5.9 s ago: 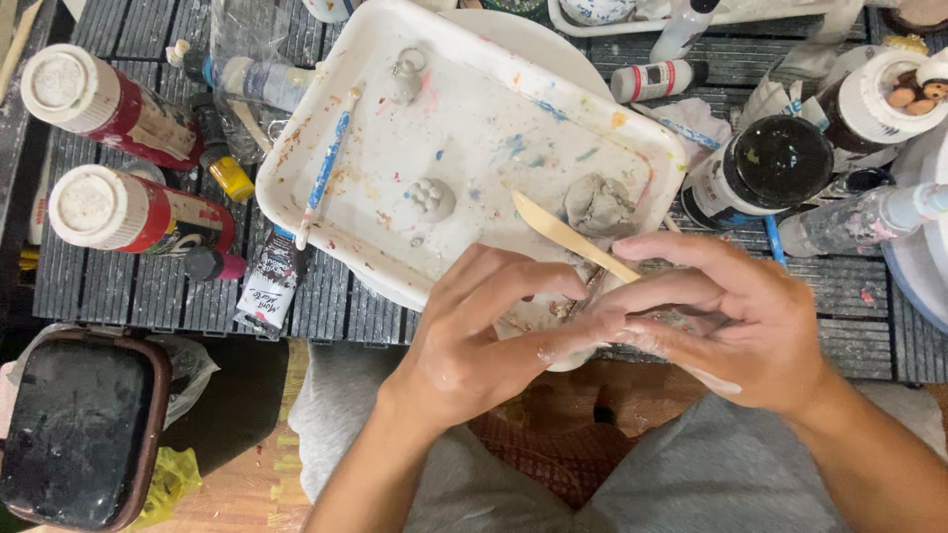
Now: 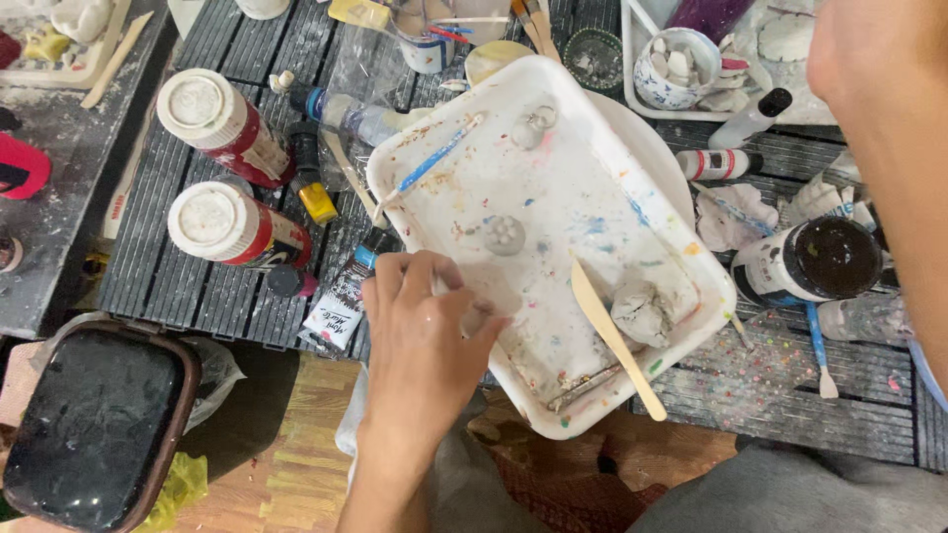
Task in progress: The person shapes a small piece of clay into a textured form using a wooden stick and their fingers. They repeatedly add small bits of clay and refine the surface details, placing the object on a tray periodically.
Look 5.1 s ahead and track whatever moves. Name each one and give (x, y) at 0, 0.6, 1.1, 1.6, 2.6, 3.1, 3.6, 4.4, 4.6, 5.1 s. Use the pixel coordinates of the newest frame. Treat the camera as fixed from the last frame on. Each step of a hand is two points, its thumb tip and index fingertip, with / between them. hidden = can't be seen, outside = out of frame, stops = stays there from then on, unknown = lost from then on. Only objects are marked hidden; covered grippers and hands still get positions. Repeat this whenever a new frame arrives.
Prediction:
long blue paintbrush: hidden (721, 188) (752, 268) (736, 279) hidden hidden hidden hidden hidden hidden
small bit of clay: hidden hidden (544, 318) (586, 327) (587, 305) (574, 281) (663, 342) (665, 427) (647, 423) (597, 398)
left hand: (499, 325)/(479, 307) (494, 320)/(482, 319) (545, 304)/(553, 292) (573, 318)/(588, 311) (572, 294)/(595, 291) (559, 282)/(580, 268) (641, 341)/(643, 309) (654, 425)/(668, 380) (634, 413)/(647, 370) (593, 386)/(598, 348)

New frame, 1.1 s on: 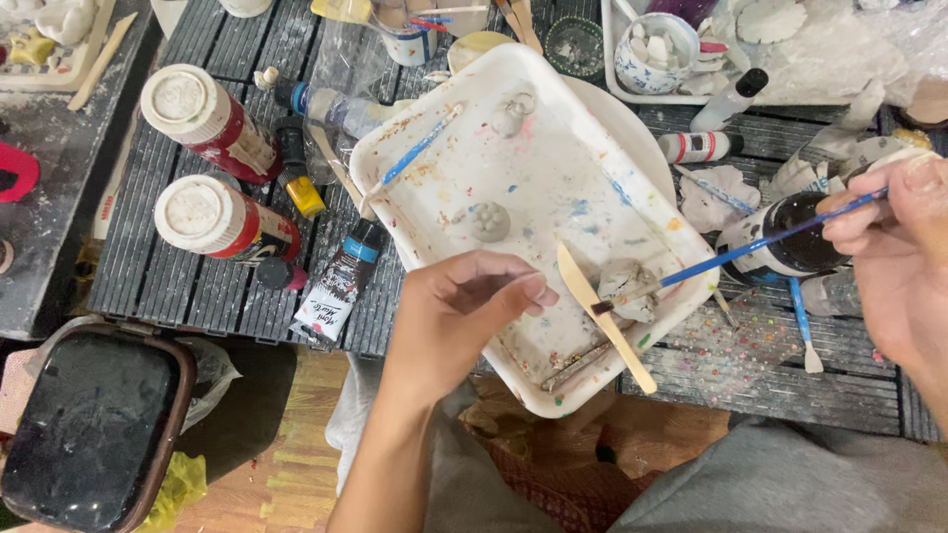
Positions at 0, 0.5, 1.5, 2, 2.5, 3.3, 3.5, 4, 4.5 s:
long blue paintbrush: (741, 252) (724, 261) hidden hidden hidden hidden hidden hidden hidden
small bit of clay: (535, 305) (576, 313) (577, 291) (563, 267) (651, 323) (658, 409) (641, 407) (592, 386) (586, 407)
left hand: (534, 290)/(542, 279) (563, 303)/(578, 297) (562, 281)/(584, 277) (548, 269)/(568, 255) (630, 323)/(632, 292) (647, 408)/(660, 364) (628, 397)/(640, 355) (588, 374)/(592, 337) (579, 398)/(590, 365)
right hand: (914, 196)/(872, 221) (899, 193)/(854, 227) unknown

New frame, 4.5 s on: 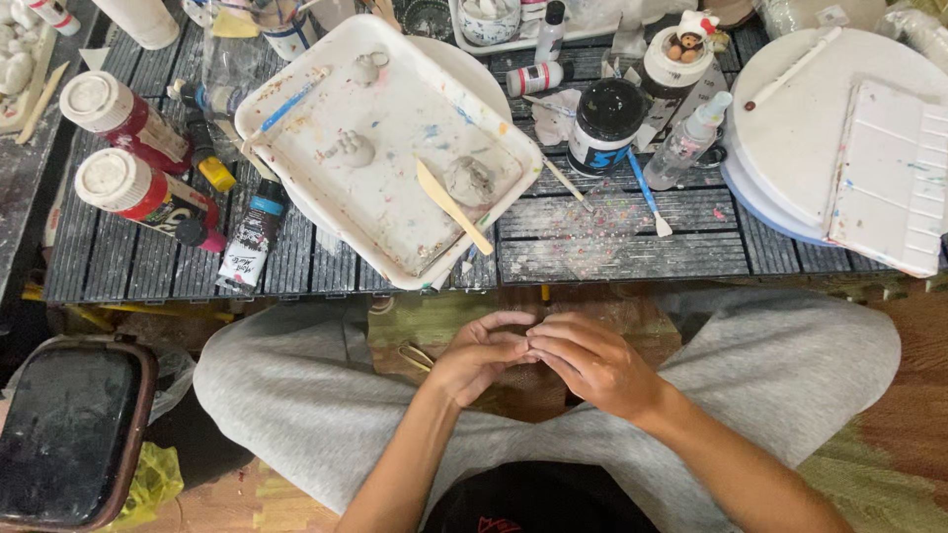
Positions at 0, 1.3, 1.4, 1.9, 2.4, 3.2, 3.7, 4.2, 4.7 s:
left hand: (525, 343)/(534, 313) (526, 338)/(540, 339) (526, 342)/(536, 342) (527, 337)/(537, 338) (529, 333)/(541, 333) (533, 336)/(544, 334) (533, 349)/(543, 348) (532, 344)/(538, 343) (530, 334)/(539, 333)

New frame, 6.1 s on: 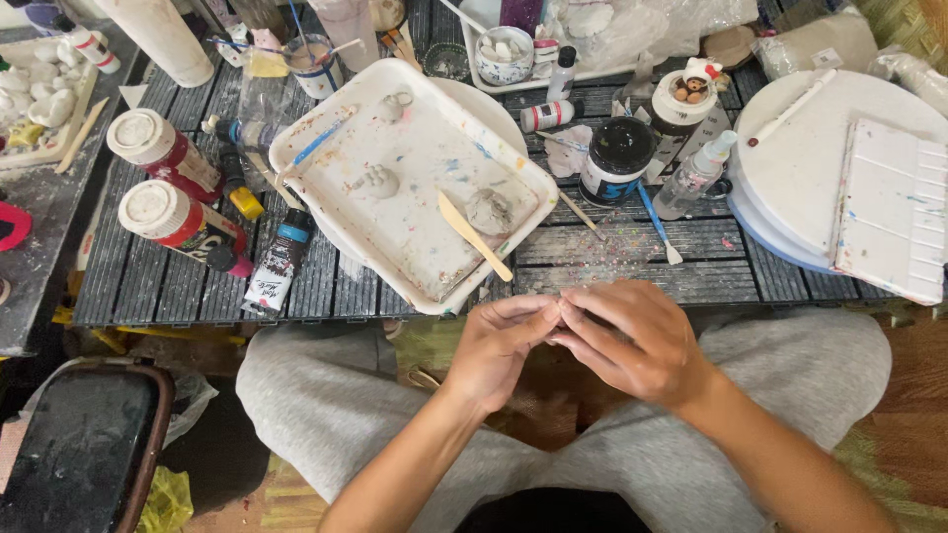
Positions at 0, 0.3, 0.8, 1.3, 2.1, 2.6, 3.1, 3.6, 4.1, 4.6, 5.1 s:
white paint-stained tray: (413, 185) (413, 185) (423, 180) stops
small bit of clay: (560, 303) (520, 288) (451, 262) (511, 258) (514, 270) (521, 259) (525, 201) (511, 242) (498, 229) (499, 253) (516, 268)
left hand: (548, 313)/(562, 306) (470, 290)/(479, 282) (447, 273)/(435, 253) (495, 264)/(499, 248) (510, 273)/(514, 226) (506, 262)/(522, 248) (515, 217)/(523, 207) (506, 251)/(513, 232) (491, 236)/(503, 218) (489, 269)/(497, 251) (509, 291)/(507, 278)
right hand: (566, 342)/(566, 311) (535, 348)/(518, 303) (519, 322)/(515, 253) (542, 262)/(547, 209) (526, 281)/(518, 258) (532, 271)/(531, 248) (528, 217)/(520, 189) (521, 246)/(523, 232) (510, 237)/(511, 215) (506, 276)/(502, 245) (526, 280)/(522, 240)

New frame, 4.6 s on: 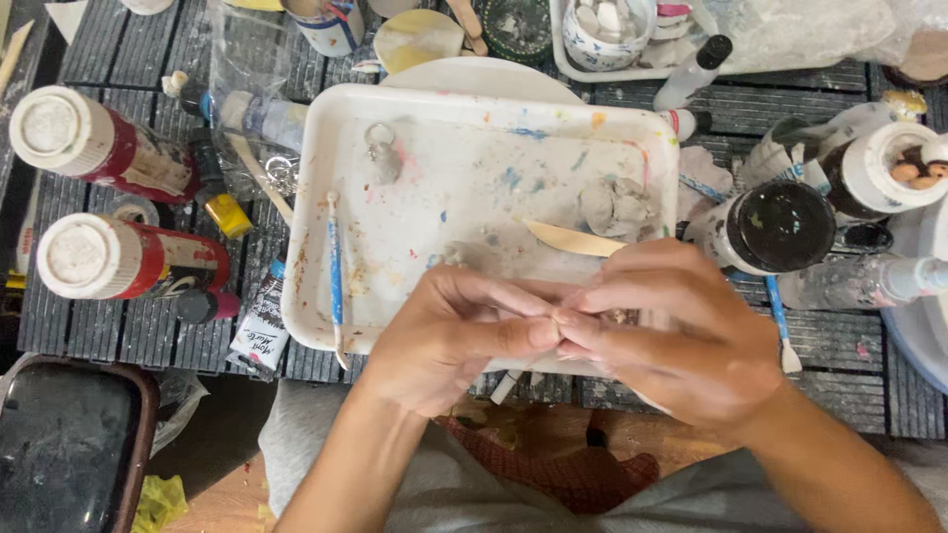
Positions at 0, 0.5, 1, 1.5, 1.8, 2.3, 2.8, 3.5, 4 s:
small bit of clay: (558, 324) (581, 358) (588, 348) (594, 359) (592, 340) (589, 323) (579, 318) (588, 382) (616, 328)
left hand: (541, 337)/(554, 313) (566, 377)/(566, 359) (567, 348)/(572, 331) (580, 365)/(591, 349) (577, 354)/(595, 332) (578, 335)/(602, 308) (559, 325)/(582, 313) (575, 391)/(579, 372) (598, 340)/(615, 328)
right hand: (565, 358)/(570, 329) (594, 381)/(602, 337) (591, 357)/(601, 340) (608, 379)/(605, 334) (605, 359)/(606, 323) (603, 330)/(603, 306) (588, 349)/(599, 310) (605, 410)/(607, 371) (619, 342)/(626, 319)

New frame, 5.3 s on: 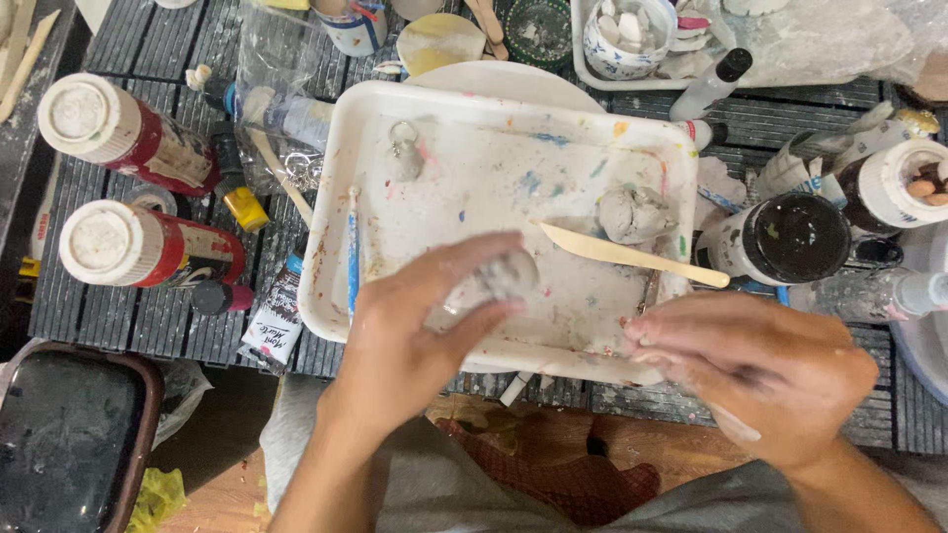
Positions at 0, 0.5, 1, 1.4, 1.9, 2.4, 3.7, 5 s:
round clay piece with paw-like bumps: (507, 275) (557, 341) (564, 363) (573, 367) (575, 371) (567, 356) (502, 283) (522, 314)
small bit of clay: (628, 343) (620, 358) (625, 401) (634, 407) (644, 418) (645, 409) (602, 274) (612, 346)
left hand: (515, 313)/(506, 240) (550, 385)/(563, 306) (541, 358)/(571, 328) (551, 373)/(580, 331) (560, 386)/(588, 335) (550, 373)/(573, 323) (497, 302)/(508, 252) (514, 326)/(532, 278)
right hand: (656, 349)/(657, 324) (644, 362)/(648, 336) (629, 445)/(656, 384) (633, 439)/(665, 392) (662, 425)/(677, 399) (659, 405)/(677, 381) (629, 284)/(624, 258) (628, 335)/(639, 298)

